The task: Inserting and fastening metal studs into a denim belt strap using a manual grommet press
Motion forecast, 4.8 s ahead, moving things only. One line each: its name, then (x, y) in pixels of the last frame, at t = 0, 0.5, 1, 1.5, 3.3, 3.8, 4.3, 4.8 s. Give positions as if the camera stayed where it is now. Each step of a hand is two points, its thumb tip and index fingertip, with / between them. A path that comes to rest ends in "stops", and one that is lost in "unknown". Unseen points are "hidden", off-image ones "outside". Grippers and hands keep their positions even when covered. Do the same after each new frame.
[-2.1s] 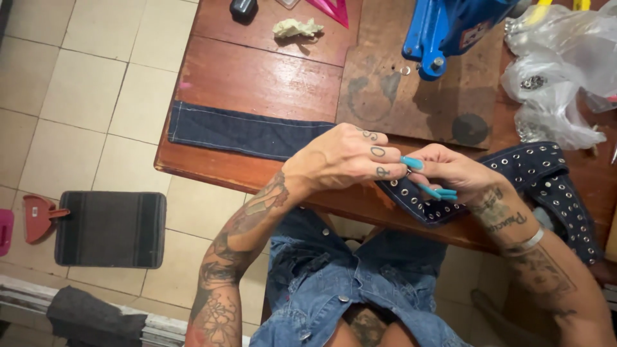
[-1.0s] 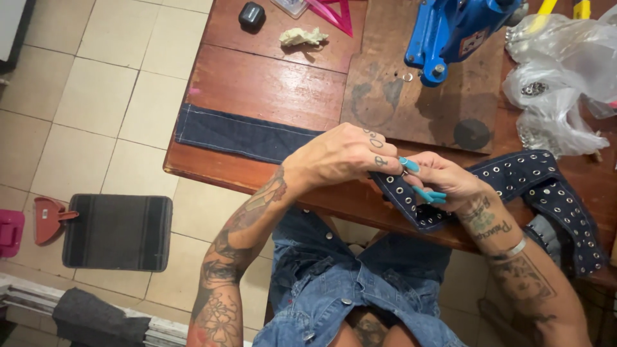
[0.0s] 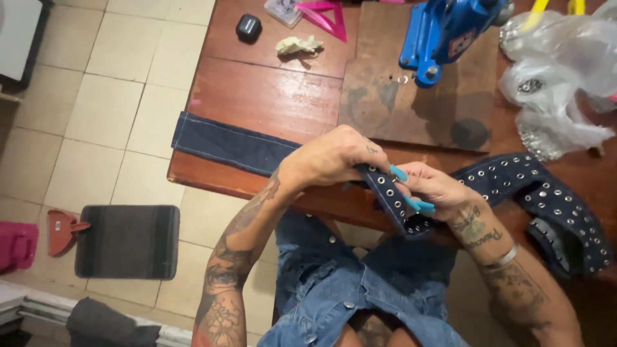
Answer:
dark denim belt strap with studs: (405, 214) (398, 222) (421, 158) (460, 119) (482, 84) (465, 84) (468, 81) (464, 84)
metal lever of the blue grommet press: hidden hidden hidden outside hidden (549, 8) (517, 58) outside
left hand: (379, 182)/(389, 178) (375, 189)/(384, 184) (397, 127)/(408, 118) (438, 90)/(440, 77) (417, 75)/(434, 56) (406, 77)/(424, 61) (403, 78)/(418, 66) (403, 74)/(417, 56)
right hand: (396, 175)/(404, 196) (386, 183)/(393, 206) (454, 118)/(419, 114) (452, 93)/(430, 116) unknown

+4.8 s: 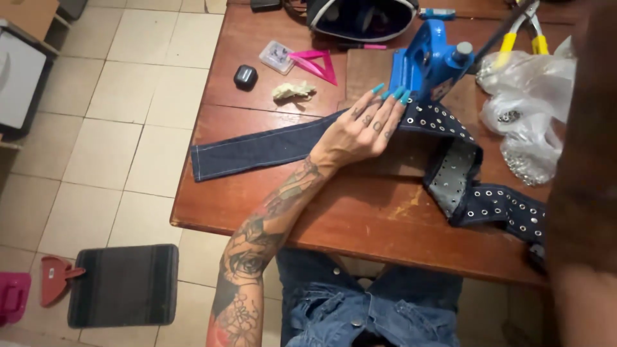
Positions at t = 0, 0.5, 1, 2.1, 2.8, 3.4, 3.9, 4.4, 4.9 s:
dark denim belt strap with studs: (448, 127) (439, 116) (461, 149) (456, 211) (464, 178) (455, 179) (449, 175) (444, 182) (439, 176)
left hand: (393, 120)/(404, 104) (400, 105)/(407, 99) (397, 142)/(405, 134) (397, 203)/(408, 193) (418, 187)/(411, 203) (415, 193)/(414, 203) (424, 201)/(419, 205) (433, 217)/(422, 217) (416, 209)/(398, 212)
right hand: (545, 105)/(560, 94) (451, 129)/(453, 95) (511, 155)/(497, 139) (519, 97)/(535, 102) (454, 201)/(443, 218) (432, 193)/(429, 209) (432, 189)/(433, 198) (428, 197)/(431, 208) (424, 207)/(434, 205)

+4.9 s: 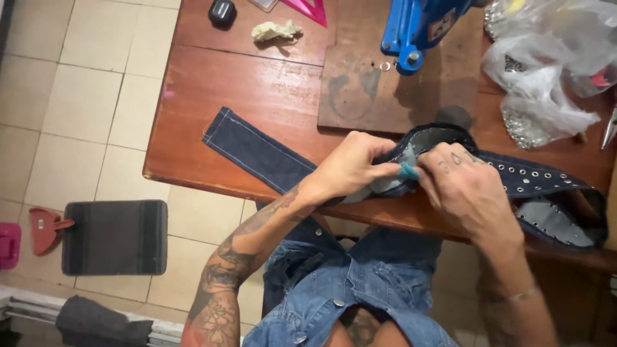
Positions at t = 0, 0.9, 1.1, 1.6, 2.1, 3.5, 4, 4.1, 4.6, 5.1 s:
dark denim belt strap with studs: (434, 135) (431, 139) (430, 142) (423, 150) (434, 146) (423, 150) (426, 150) (426, 154) (425, 156) (404, 159)
left hand: (405, 170)/(385, 173) (399, 184)/(429, 129) (398, 185)/(430, 129) (392, 184)/(383, 169) (393, 176)/(404, 176) (388, 177)/(398, 183) (391, 198)/(390, 182) (389, 197)/(385, 184) (387, 191)/(391, 172) (381, 189)/(384, 175)
right hand: (414, 168)/(425, 166) (402, 176)/(409, 173) (403, 184)/(409, 183) (422, 167)/(422, 183) (425, 177)/(417, 190) (408, 177)/(401, 189) (399, 174)/(395, 184) (395, 174)/(393, 186) (401, 172)/(411, 173) (381, 178)/(419, 141)

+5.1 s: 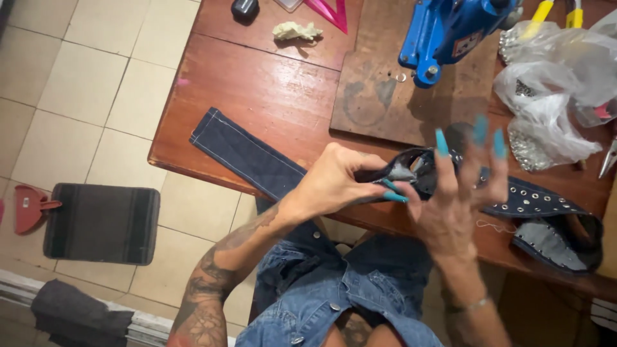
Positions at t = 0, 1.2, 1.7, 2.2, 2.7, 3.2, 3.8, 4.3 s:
dark denim belt strap with studs: (419, 166) (433, 186) (437, 171) (465, 193) (450, 193) (445, 195) (431, 191) (420, 196)
left hand: (394, 194)/(398, 180) (383, 153)/(399, 146) (393, 151)/(399, 149) (403, 161)/(402, 161) (398, 158)/(397, 157) (397, 156)/(394, 158) (391, 156)/(393, 155) (389, 158)/(391, 164)
right hand: (393, 183)/(436, 150) (407, 200)/(398, 200) (416, 202)/(424, 186) outside (533, 52)/(555, 42) (572, 35)/(581, 51) (572, 105)/(551, 112) (416, 153)/(407, 161)

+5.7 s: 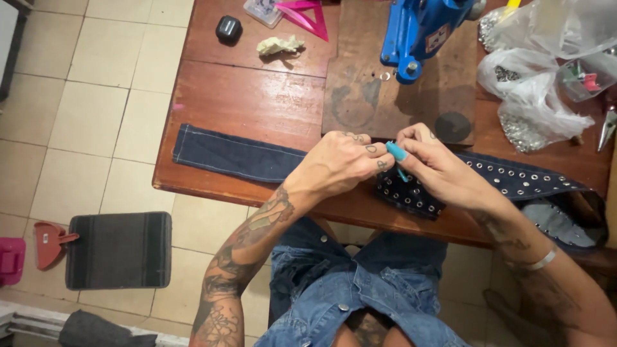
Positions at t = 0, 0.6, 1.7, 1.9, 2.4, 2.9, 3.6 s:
dark denim belt strap with studs: (413, 198) (414, 204) (419, 209) (416, 212) (414, 218) (442, 154) (458, 70)
small metal eyelet ring: hidden (400, 162) (398, 169) (393, 173) hidden hidden hidden
left hand: (390, 169)/(385, 163) (395, 179)/(390, 165) (386, 181)/(394, 163) (384, 177)/(385, 169) (378, 177)/(376, 173) (396, 133)/(395, 114) (404, 66)/(406, 56)
right hand: (396, 157)/(404, 171) (400, 153)/(410, 177) (396, 166)/(406, 187) (394, 169)/(403, 190) (388, 175)/(397, 191) (420, 118)/(417, 125) (446, 51)/(446, 47)

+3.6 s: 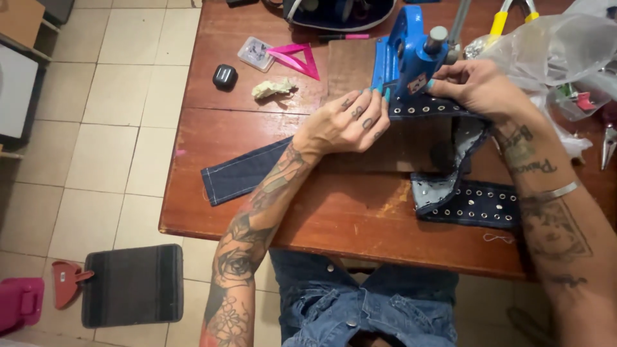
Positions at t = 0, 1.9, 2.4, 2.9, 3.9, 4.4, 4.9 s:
dark denim belt strap with studs: (439, 108) (428, 120) (420, 122) (415, 120) (430, 121) (422, 117) (438, 144)
metal lever of the blue grommet press: (460, 19) hidden (430, 107) (455, 107) (457, 15) (474, 32) hidden
left hand: (382, 112)/(384, 102) (375, 126)/(378, 111) (364, 123)/(372, 110) (367, 123)/(372, 111) (371, 122)/(373, 108) (366, 114)/(369, 104) (373, 107)/(377, 102)

